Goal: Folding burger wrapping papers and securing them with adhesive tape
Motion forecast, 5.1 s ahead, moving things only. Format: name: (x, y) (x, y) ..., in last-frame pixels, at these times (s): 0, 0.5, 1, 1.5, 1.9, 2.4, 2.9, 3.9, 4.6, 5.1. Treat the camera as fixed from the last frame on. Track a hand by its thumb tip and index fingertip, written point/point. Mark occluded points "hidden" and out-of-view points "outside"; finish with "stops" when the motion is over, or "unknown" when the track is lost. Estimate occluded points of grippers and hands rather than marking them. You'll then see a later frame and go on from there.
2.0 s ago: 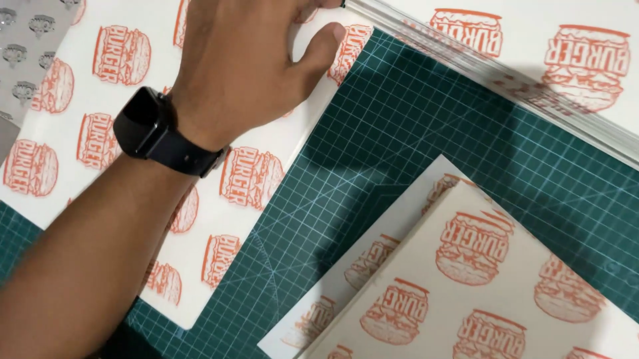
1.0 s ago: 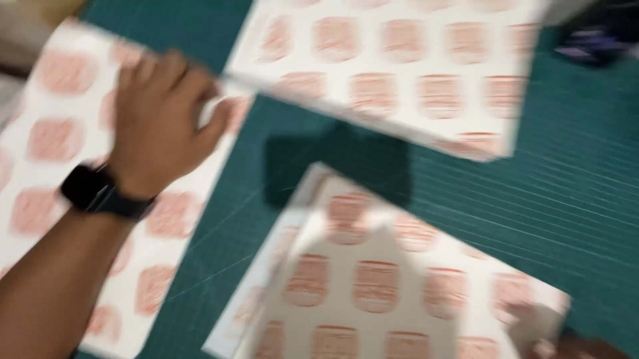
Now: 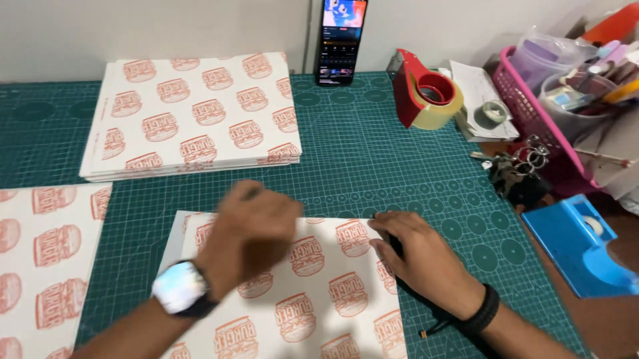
left hand: (272, 211)/(280, 227) (346, 226)/(346, 212) (348, 229)/(349, 215) (335, 239)/(336, 236) (334, 243)/(337, 234) (335, 243)/(338, 236) (338, 241)/(341, 234) (338, 242)/(345, 239) (337, 242)/(344, 238) (334, 241)/(355, 227)
right hand: (374, 244)/(369, 225) (378, 247)/(376, 220) (376, 248)/(372, 228) (379, 239)/(378, 221) (381, 242)/(381, 234) (384, 247)/(394, 223) (378, 255)/(390, 231) (377, 252)/(386, 235) (380, 248)/(391, 227) (383, 234)/(389, 210)

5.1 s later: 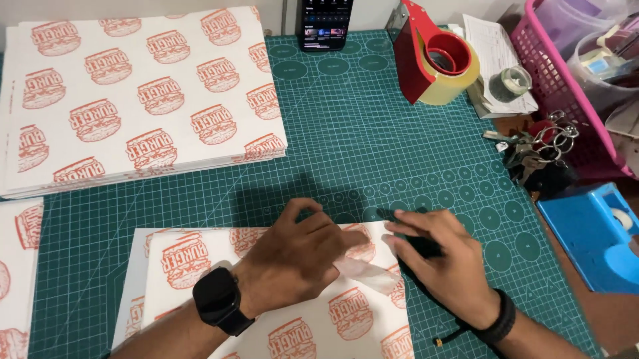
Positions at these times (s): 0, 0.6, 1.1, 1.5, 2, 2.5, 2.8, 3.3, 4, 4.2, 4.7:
left hand: (333, 255)/(360, 243) (339, 258)/(348, 259) (343, 253)/(346, 261) (343, 255)/(347, 258) (344, 252)/(344, 260) (341, 250)/(355, 256) (347, 250)/(340, 261) (336, 251)/(355, 255) (336, 251)/(355, 247) (345, 251)/(344, 262) (333, 257)/(346, 252)
right hand: (390, 244)/(397, 215) (393, 264)/(404, 249) (387, 242)/(389, 221) (393, 271)/(397, 261) (387, 242)/(389, 223) (395, 243)/(401, 221) (386, 241)/(389, 221) (390, 245)/(400, 217) (389, 247)/(399, 215) (384, 244)/(392, 216) (386, 245)/(393, 220)

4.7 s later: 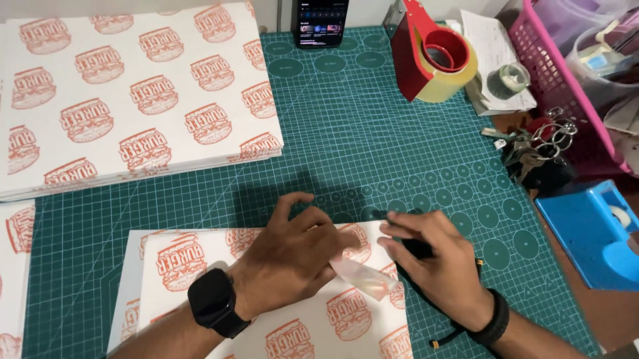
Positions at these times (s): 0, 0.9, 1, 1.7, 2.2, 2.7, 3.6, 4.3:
stack of burger-print wrapping papers: (286, 312) (286, 309) (286, 308) (280, 280) (278, 269) (276, 278) (278, 289) (279, 295)
right hand: (385, 244)/(392, 219) (383, 249)/(392, 230) (388, 261)/(404, 242) (396, 257)/(404, 241) (385, 243)/(388, 221) stops

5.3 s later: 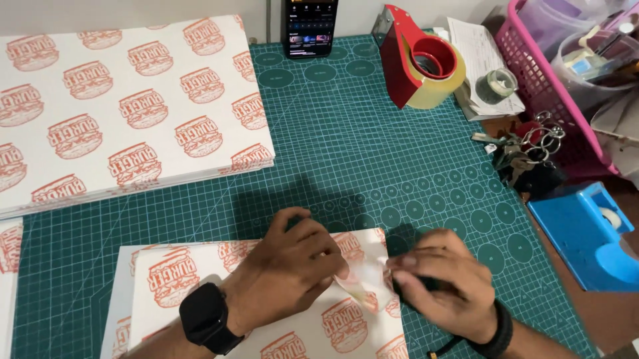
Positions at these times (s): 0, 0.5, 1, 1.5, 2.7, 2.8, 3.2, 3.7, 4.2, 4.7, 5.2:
left hand: (333, 266)/(338, 274) (338, 269)/(337, 276) (329, 265)/(345, 261) (331, 268)/(337, 271) (334, 268)/(342, 270) (332, 267)/(340, 269) (331, 264)/(341, 269) (336, 267)/(338, 275) (339, 265)/(340, 280) (332, 264)/(348, 264) (337, 263)/(340, 275)
right hand: (392, 272)/(399, 258) (378, 255)/(382, 238) (377, 252)/(381, 231) (382, 271)/(394, 250) (379, 282)/(388, 271) (380, 279)/(390, 269) (379, 251)/(382, 230) (397, 262)/(401, 251) (380, 256)/(381, 243) (380, 251)/(381, 237) (394, 261)/(400, 251)

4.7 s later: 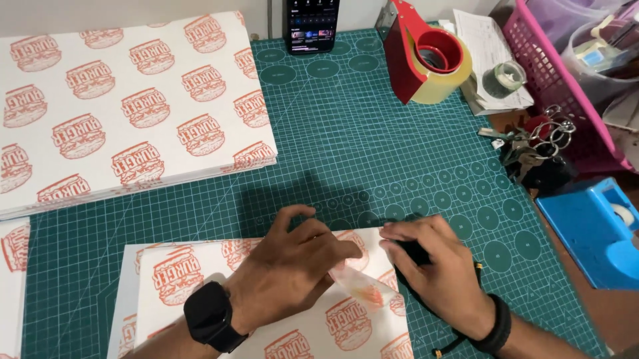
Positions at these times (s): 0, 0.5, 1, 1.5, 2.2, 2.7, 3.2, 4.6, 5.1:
left hand: (335, 261)/(351, 261) (341, 259)/(343, 272) (339, 263)/(341, 273) (340, 265)/(344, 273) (345, 264)/(344, 272) (342, 263)/(343, 271) (333, 258)/(348, 270) (337, 262)/(349, 267) (340, 260)/(344, 270)
right hand: (384, 247)/(385, 233) (398, 258)/(404, 247) (383, 249)/(386, 236) (385, 256)/(392, 227) (379, 266)/(390, 239) (387, 271)/(401, 245) (382, 250)/(386, 234) (385, 275)/(396, 263) (380, 252)/(385, 243)

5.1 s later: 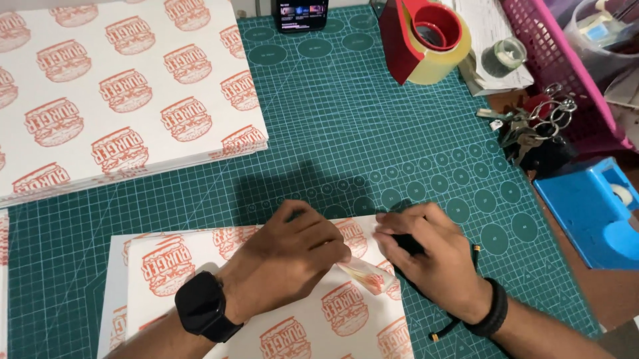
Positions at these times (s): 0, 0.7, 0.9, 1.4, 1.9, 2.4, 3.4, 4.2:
right hand: (377, 236)/(382, 227) (377, 251)/(385, 234) (389, 247)/(396, 229) (396, 240)/(401, 229) (388, 251)/(398, 237) (379, 239)/(384, 228) (380, 238)/(388, 209) (379, 237)/(387, 210)

